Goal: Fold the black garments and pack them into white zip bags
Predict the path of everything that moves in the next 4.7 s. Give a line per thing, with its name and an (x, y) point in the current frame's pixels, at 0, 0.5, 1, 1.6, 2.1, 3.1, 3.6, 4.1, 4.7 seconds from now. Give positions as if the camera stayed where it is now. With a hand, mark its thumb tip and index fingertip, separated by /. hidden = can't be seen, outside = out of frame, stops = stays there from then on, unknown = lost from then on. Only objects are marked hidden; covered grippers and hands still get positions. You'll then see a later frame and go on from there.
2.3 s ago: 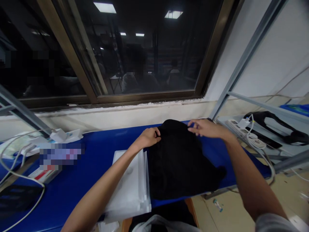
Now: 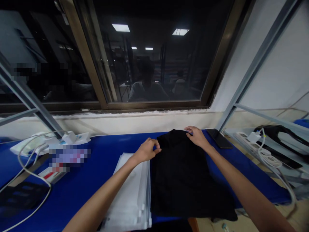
black garment: (183, 174) (179, 166) stops
stack of white zip bags: (130, 192) (128, 190) (130, 158) (127, 183) (131, 176) stops
left hand: (159, 148)/(159, 148) (129, 174)/(125, 163) (126, 157)/(121, 148) (121, 167)/(119, 158) (126, 164)/(118, 148) unknown
right hand: (187, 132)/(184, 128) (148, 192)/(140, 182) (143, 164)/(144, 142) (166, 167)/(161, 153) (164, 184)/(158, 159) outside unknown

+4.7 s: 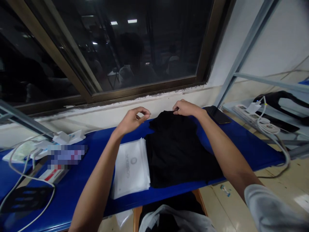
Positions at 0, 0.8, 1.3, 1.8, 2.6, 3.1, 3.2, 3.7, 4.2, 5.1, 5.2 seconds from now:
black garment: (178, 150) (178, 150) (177, 150) (173, 150) (173, 152) (176, 156) (176, 156) (172, 152) (173, 151) (171, 153) (171, 154)
left hand: (151, 116)/(150, 114) (166, 144)/(170, 142) (175, 139)/(173, 135) (164, 135)/(163, 128) (154, 141)/(160, 137) (153, 154)/(163, 142) (153, 150)/(163, 141) (149, 134)/(154, 132) (147, 135)/(152, 134) (144, 143)/(141, 129) (146, 146)/(141, 129)
right hand: (175, 113)/(172, 113) (185, 113)/(178, 113) (176, 126)/(172, 126) (177, 130)/(170, 126) (185, 133)/(181, 130) (181, 148)/(170, 139) (185, 150)/(169, 140) (180, 130)/(175, 125) (182, 124)/(181, 122) (185, 133)/(179, 129) (170, 135)/(163, 133)

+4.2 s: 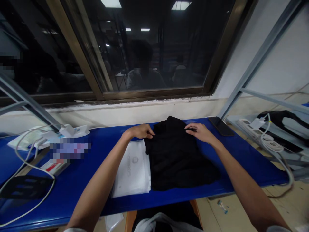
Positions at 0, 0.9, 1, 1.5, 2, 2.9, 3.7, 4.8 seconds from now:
black garment: (176, 157) (174, 159) (174, 159) (173, 162) (176, 163) (178, 159) (181, 163) (167, 139)
left hand: (152, 138)/(156, 137) (148, 145)/(146, 131) (150, 148)/(146, 131) (148, 153)/(150, 137) (155, 146)/(159, 140) (167, 143)/(169, 138) (172, 167)/(171, 167) (160, 129)/(163, 122)
right hand: (187, 131)/(186, 129) (190, 140)/(184, 135) (175, 140)/(168, 138) (159, 151)/(156, 139) (160, 154)/(157, 138) (189, 139)/(189, 135) (212, 164)/(199, 168) (166, 123)/(160, 113)

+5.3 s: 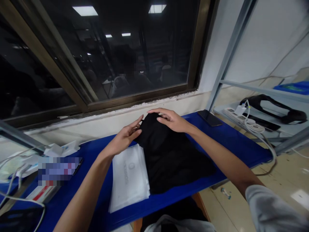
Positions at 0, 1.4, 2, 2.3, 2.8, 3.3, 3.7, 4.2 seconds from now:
black garment: (157, 132) (153, 131) (152, 137) (154, 140) (154, 130) (160, 122) (156, 131) (163, 129)
white zip bag: hidden hidden hidden hidden hidden (129, 145) (131, 141) (137, 126)
left hand: (143, 129)/(143, 116) (140, 125)/(137, 130) (142, 128)/(135, 135) (142, 137)/(135, 140) (139, 131)/(134, 135) (132, 147)/(134, 146) (135, 133)/(138, 128) (141, 142)/(153, 123)
right hand: (156, 119)/(147, 113) (149, 125)/(148, 121) (154, 131)/(152, 126) (157, 133)/(155, 129) (153, 121)/(155, 119) (159, 112)/(160, 110) (157, 119)/(152, 112) (159, 119)/(155, 118)

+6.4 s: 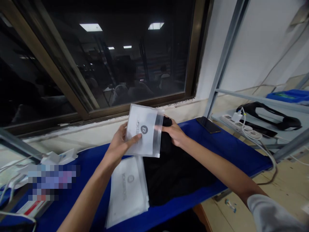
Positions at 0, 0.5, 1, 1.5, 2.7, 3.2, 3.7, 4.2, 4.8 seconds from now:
black garment: (165, 134) (153, 142) hidden hidden hidden hidden hidden hidden hidden
white zip bag: (144, 131) (151, 141) (145, 136) (134, 126) (149, 141) (151, 122) (143, 130) (129, 143) (127, 146)
left hand: (142, 134)/(133, 122) (156, 145)/(149, 136) (148, 138)/(144, 132) (124, 124)/(115, 121) (141, 134)/(141, 135) (129, 125)/(135, 125) (132, 139)/(142, 124) (132, 143)/(132, 139) (136, 150)/(136, 140)
right hand: (154, 130)/(155, 120) (151, 135)/(150, 126) (150, 135)/(152, 127) (153, 129)/(153, 132) (159, 125)/(155, 127) (170, 109)/(171, 114) (159, 120)/(163, 122) (158, 124)/(160, 125) (153, 135)/(154, 135)

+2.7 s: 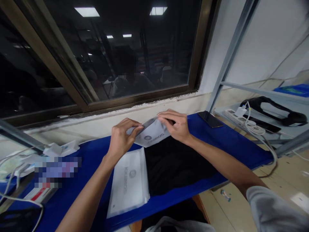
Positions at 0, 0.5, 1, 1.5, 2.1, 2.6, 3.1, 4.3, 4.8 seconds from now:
white zip bag: (151, 133) (152, 114) (144, 123) (130, 136) (128, 139) (127, 140) (128, 142) (127, 140) (129, 139)
left hand: (142, 126)/(142, 128) (129, 117)/(135, 117) (132, 131)/(143, 117) (132, 136)/(132, 132) (137, 142)/(137, 133) (126, 137)/(117, 135) (130, 140)/(125, 136) (129, 141)/(134, 138) (135, 141)/(134, 132)
right hand: (161, 117)/(157, 120) (173, 102)/(173, 107) (161, 112)/(165, 115) (159, 117)/(161, 118) (154, 128)/(155, 128) (156, 126)/(156, 127) (162, 113)/(164, 114) (169, 129)/(166, 123) (169, 129)/(166, 123)

